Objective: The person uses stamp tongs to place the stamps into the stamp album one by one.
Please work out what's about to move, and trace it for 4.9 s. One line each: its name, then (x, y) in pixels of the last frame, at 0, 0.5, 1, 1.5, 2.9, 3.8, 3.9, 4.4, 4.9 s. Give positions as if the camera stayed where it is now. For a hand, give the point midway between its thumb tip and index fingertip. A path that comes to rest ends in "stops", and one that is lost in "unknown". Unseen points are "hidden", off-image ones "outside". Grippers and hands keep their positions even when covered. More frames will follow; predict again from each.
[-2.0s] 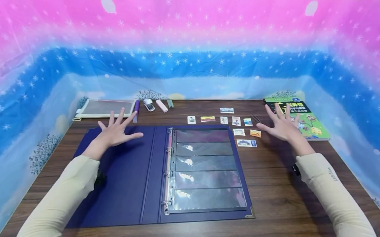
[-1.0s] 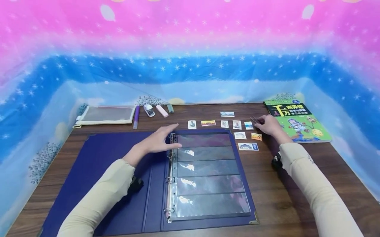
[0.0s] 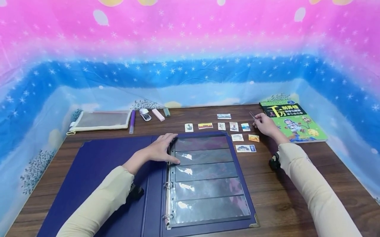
metal stamp tongs: (253, 117) (240, 113) (214, 116) (198, 123) (191, 125) (195, 118) (196, 118) (198, 118) (193, 129)
left hand: (176, 145) (176, 146) (176, 146) (176, 146) (176, 146) (185, 144) (186, 144) (184, 140) (180, 136)
right hand: (249, 118) (237, 115) (211, 116) (194, 123) (189, 124) (193, 118) (194, 118) (195, 119) (191, 127)

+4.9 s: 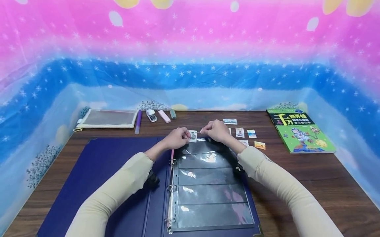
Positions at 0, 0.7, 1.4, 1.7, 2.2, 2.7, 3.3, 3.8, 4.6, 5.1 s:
metal stamp tongs: (200, 132) (197, 137) (196, 141) (196, 141) (196, 141) (195, 141) (199, 137) (218, 127) (221, 129) (217, 131)
white stamp with dark green figure: (193, 136) (190, 142) (189, 147) stops
right hand: (197, 130) (194, 135) (193, 139) (194, 140) (194, 140) (193, 140) (196, 134) (214, 125) (217, 128) (214, 130)

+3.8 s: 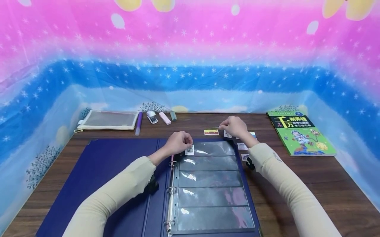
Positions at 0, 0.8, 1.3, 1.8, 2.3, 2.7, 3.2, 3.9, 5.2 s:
metal stamp tongs: (218, 129) (221, 130) (217, 133) (215, 133) (217, 129) (216, 138) (216, 142) (217, 145) (236, 131)
wide yellow and red stamp: (211, 132) (211, 132) (207, 134) (204, 134) (205, 132) (204, 141) (205, 147) (206, 150) (208, 150)
left hand: (189, 144) (189, 144) (189, 144) (189, 144) (189, 144) (190, 143) (190, 144) (190, 144) (199, 145)
right hand: (214, 127) (218, 130) (214, 132) (212, 131) (214, 128) (213, 135) (212, 140) (213, 142) (232, 129)

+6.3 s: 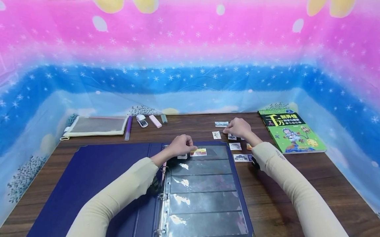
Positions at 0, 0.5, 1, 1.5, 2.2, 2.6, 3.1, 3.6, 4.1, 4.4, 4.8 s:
metal stamp tongs: (223, 132) (222, 129) (221, 140) (221, 143) (221, 144) (222, 146) (218, 143) (217, 146) (219, 146) stops
small white stamp with pale drawing: (216, 135) (213, 134) (212, 144) (214, 149) (214, 150) (216, 151) (212, 148) (211, 151) (214, 151) stops
right hand: (219, 131) (218, 130) (217, 139) (218, 141) (217, 142) (218, 143) (215, 141) (214, 143) stops

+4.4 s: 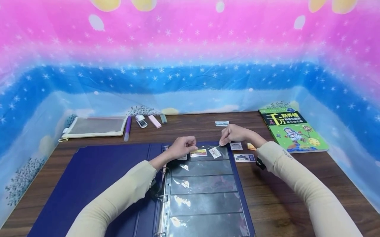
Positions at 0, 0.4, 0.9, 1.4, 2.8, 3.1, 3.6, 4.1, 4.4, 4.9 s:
metal stamp tongs: (219, 145) (221, 147) (226, 135) (241, 133) (251, 134) (252, 129) (212, 135) (196, 153) (193, 156) (192, 160)
blue and white stamp: (245, 135) (245, 135) (245, 135) (245, 135) (243, 135) (244, 131) (204, 138) (188, 156) (186, 160) (183, 166)
left hand: (191, 147) (192, 147) (191, 146) (186, 155) (183, 165) (182, 164) (181, 162) stops
right hand: (215, 143) (216, 144) (223, 134) (235, 130) (245, 132) (246, 128) (210, 134) (192, 151) (191, 154) (189, 158)

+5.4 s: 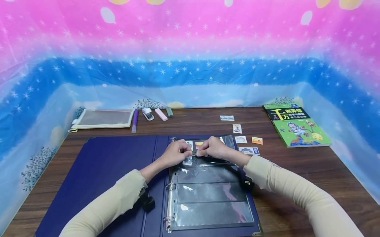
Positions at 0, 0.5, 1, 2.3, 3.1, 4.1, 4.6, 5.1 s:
metal stamp tongs: (195, 155) (195, 155) (196, 151) (266, 138) (265, 141) (210, 147) (209, 151) (207, 154)
orange stamp: (257, 140) (257, 140) (257, 140) (257, 140) (257, 141) (202, 150) (201, 156) (200, 159)
right hand: (193, 152) (192, 152) (194, 148) (260, 136) (259, 139) (206, 145) (205, 149) (204, 151)

